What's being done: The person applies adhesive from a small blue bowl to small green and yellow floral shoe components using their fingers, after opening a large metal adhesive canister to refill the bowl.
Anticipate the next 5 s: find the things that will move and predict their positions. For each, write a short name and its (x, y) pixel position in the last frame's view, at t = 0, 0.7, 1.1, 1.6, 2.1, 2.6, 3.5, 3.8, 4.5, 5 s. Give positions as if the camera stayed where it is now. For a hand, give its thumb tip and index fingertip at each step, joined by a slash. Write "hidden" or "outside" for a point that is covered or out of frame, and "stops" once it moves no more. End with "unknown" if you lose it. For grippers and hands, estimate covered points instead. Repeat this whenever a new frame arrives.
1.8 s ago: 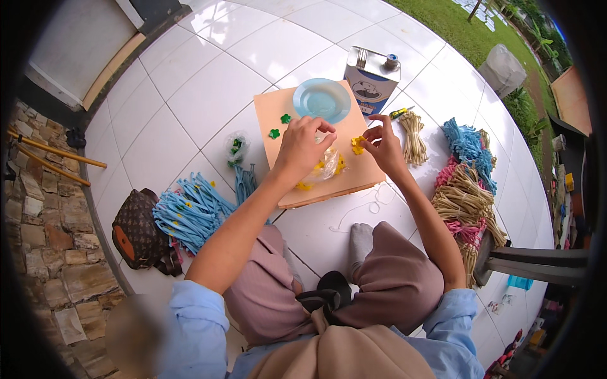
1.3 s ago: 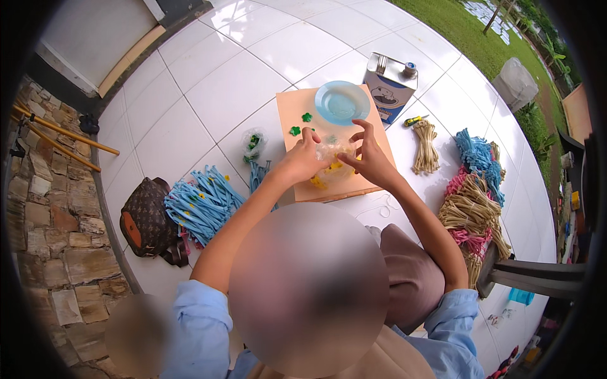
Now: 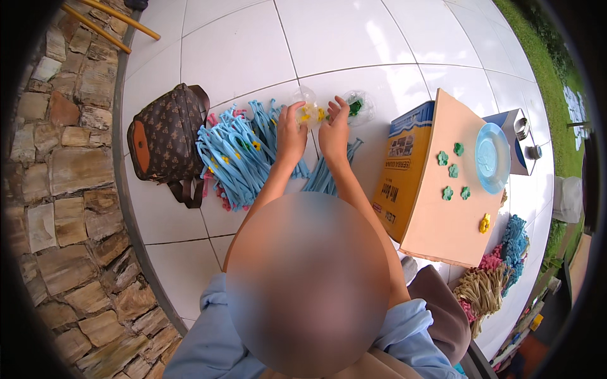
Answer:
yellow flower piece: hidden hidden hidden (480, 218) (498, 189) (510, 161) (538, 190) (536, 190) (462, 208) (463, 210)
left hand: (304, 122)/(302, 102) (502, 152)/(504, 143) (474, 177)/(475, 172) (472, 202)/(473, 196) (489, 184)/(490, 175) (495, 151)/(492, 144) (521, 166)/(518, 157) (521, 168)/(519, 160) (458, 197)/(460, 193) (473, 178)/(472, 173)
right hand: (328, 122)/(338, 95) (526, 168)/(538, 146) (474, 202)/(487, 186) (476, 207)/(491, 191) (504, 184)/(506, 165) (486, 172)/(480, 156) (527, 201)/(539, 188) (523, 200)/(534, 185) (483, 211)/(489, 202) (478, 207)/(491, 197)

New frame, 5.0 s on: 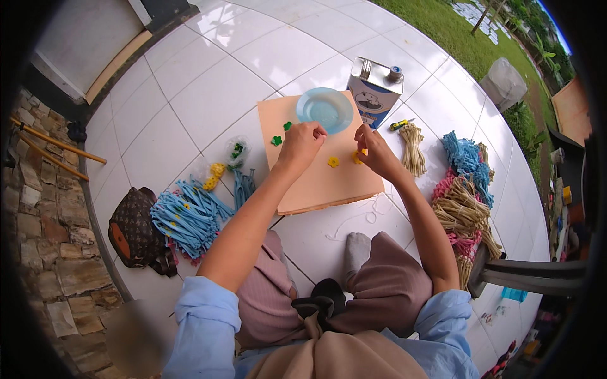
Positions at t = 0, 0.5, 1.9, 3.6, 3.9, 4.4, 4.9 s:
yellow flower piece: (363, 152) (331, 126) (300, 124) (318, 167) stops
yellow flower piece: hidden hidden hidden (354, 153) (348, 142) (306, 128) (307, 125)
left hand: (324, 137)/(324, 134) (327, 124)/(329, 124) (296, 120)/(295, 123) (312, 158)/(311, 155) (328, 142)/(325, 143) (307, 132)/(305, 132) (308, 127)/(306, 122)
right hand: (359, 152)/(359, 137) (338, 129)/(350, 114) (331, 125)/(331, 118) (360, 154)/(356, 139) (354, 144)/(357, 126) (345, 130)/(335, 119) (343, 121)/(336, 109)

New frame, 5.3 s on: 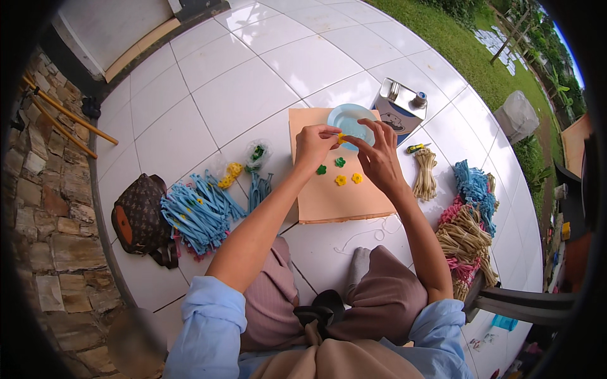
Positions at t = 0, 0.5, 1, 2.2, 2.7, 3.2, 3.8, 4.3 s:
yellow flower piece: (340, 138) (346, 140) (359, 167) stops
yellow flower piece: hidden hidden (378, 169) (336, 134) (343, 134) (346, 135) (368, 185) (367, 183)
yellow flower piece: hidden hidden hidden hidden hidden (374, 170) (374, 170) (343, 132)
left hand: (336, 136)/(339, 130) (340, 139)/(343, 133) (355, 162)/(357, 159) (332, 131)/(332, 128) (339, 129)/(340, 127) (342, 133)/(343, 130) (366, 174)/(367, 171) (342, 133)/(339, 130)
right hand: (364, 151)/(349, 138) (373, 148)/(363, 135) (382, 171)/(383, 156) (360, 142)/(362, 135) (365, 147)/(351, 132) (380, 142)/(371, 127) (379, 170)/(382, 155) (369, 138)/(369, 128)

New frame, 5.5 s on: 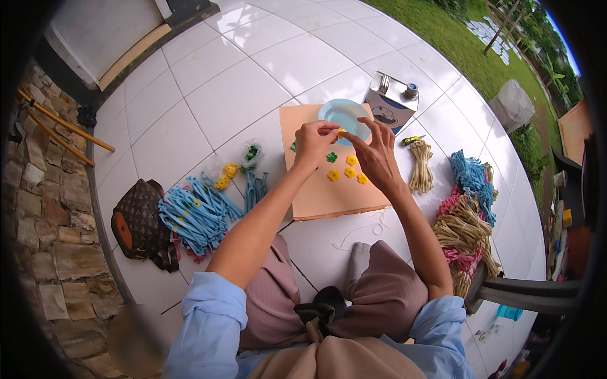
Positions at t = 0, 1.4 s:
yellow flower piece: (340, 132) (360, 172)
left hand: (335, 131)/(337, 125) (204, 141)/(211, 145)
right hand: (360, 148)/(346, 134) (231, 173)/(231, 159)

